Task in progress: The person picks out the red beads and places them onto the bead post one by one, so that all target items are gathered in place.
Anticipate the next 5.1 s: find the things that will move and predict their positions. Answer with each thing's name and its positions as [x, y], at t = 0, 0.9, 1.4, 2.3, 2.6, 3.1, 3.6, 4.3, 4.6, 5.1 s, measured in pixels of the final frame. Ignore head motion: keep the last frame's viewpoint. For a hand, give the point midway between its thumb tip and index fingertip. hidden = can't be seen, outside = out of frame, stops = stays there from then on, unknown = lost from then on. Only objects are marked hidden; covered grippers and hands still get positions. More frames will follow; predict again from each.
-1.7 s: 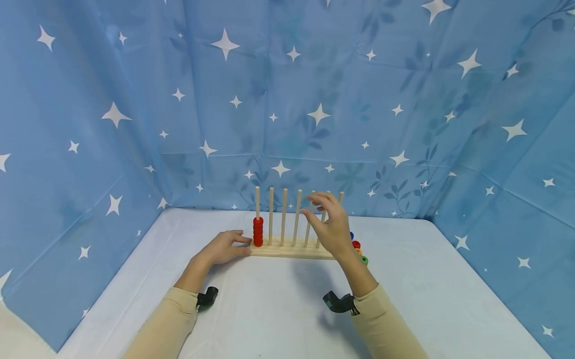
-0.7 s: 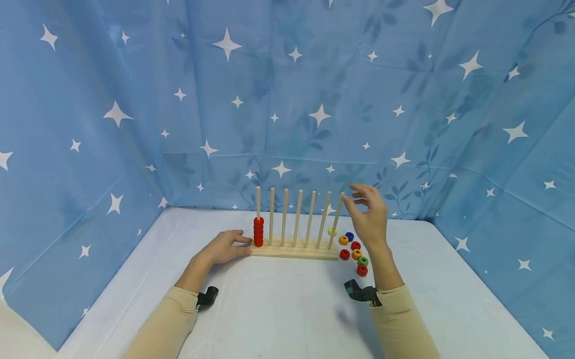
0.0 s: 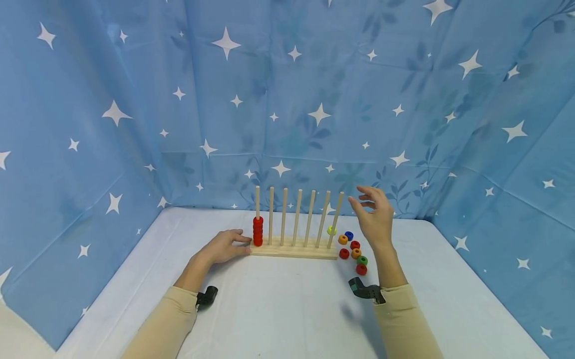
right hand: [357, 193] [362, 199] [360, 211] [356, 227] [356, 229] [356, 233] [356, 242] [355, 244] [358, 244] [361, 244]

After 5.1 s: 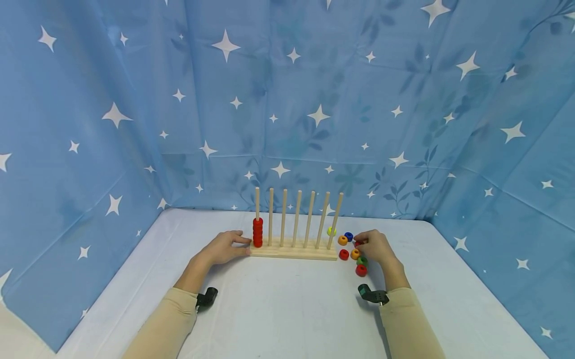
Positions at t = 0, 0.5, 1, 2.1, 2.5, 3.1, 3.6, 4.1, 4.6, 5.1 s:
red wooden bead: [358, 243] [361, 241] [363, 228] [364, 207] [360, 200] [353, 197] [336, 198] [320, 201] [302, 201] [289, 197]
right hand: [361, 245] [362, 242] [362, 228] [365, 205] [362, 199] [353, 197] [337, 197] [321, 200] [304, 200] [289, 197]

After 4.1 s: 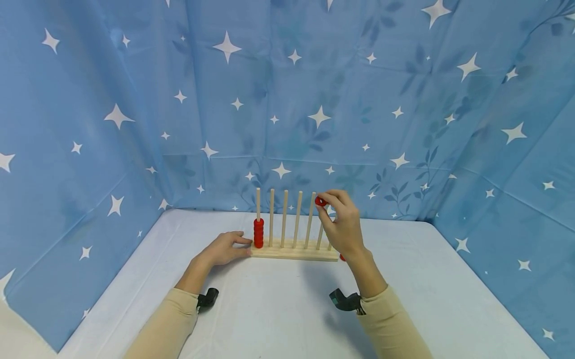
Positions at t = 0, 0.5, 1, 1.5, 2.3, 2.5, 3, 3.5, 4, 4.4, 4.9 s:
red wooden bead: [321, 201] [303, 202] [290, 198] [282, 198] [267, 195] [267, 192] [265, 187] [262, 187] stops
right hand: [322, 200] [304, 201] [290, 198] [281, 198] [267, 195] [267, 192] [265, 187] [262, 187] stops

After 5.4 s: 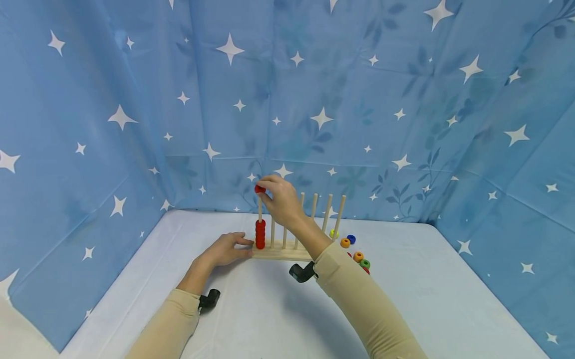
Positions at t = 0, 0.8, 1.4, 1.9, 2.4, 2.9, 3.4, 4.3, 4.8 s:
red wooden bead: [260, 188] [260, 218] stops
right hand: [260, 190] [260, 190] [278, 189] [296, 203] [307, 211] [318, 209] [329, 208] [343, 212] [350, 214]

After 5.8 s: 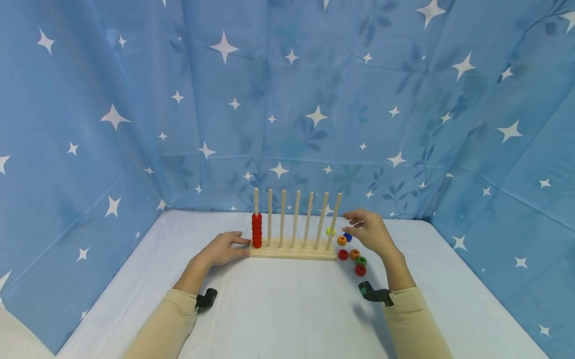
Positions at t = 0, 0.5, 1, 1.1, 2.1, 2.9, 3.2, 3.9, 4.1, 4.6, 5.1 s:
red wooden bead: [343, 254] [343, 254] [343, 254] [343, 254] [343, 254] [342, 253] [343, 250] [344, 240] [344, 239] [341, 237] [337, 235]
right hand: [347, 224] [348, 234] [347, 244] [347, 246] [346, 253] [345, 258] [345, 254] [346, 243] [344, 242] [340, 241] [335, 241]

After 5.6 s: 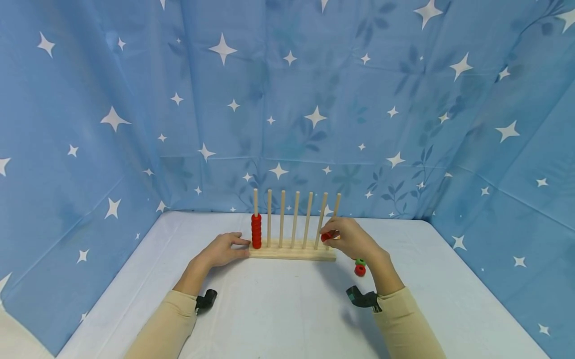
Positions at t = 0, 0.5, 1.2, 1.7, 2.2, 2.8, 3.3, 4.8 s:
red wooden bead: [326, 236] [315, 231] [302, 228] [292, 218] [285, 202] [274, 193] [266, 192] [261, 188]
right hand: [326, 242] [314, 236] [301, 230] [292, 220] [285, 204] [273, 194] [265, 192] [260, 188]

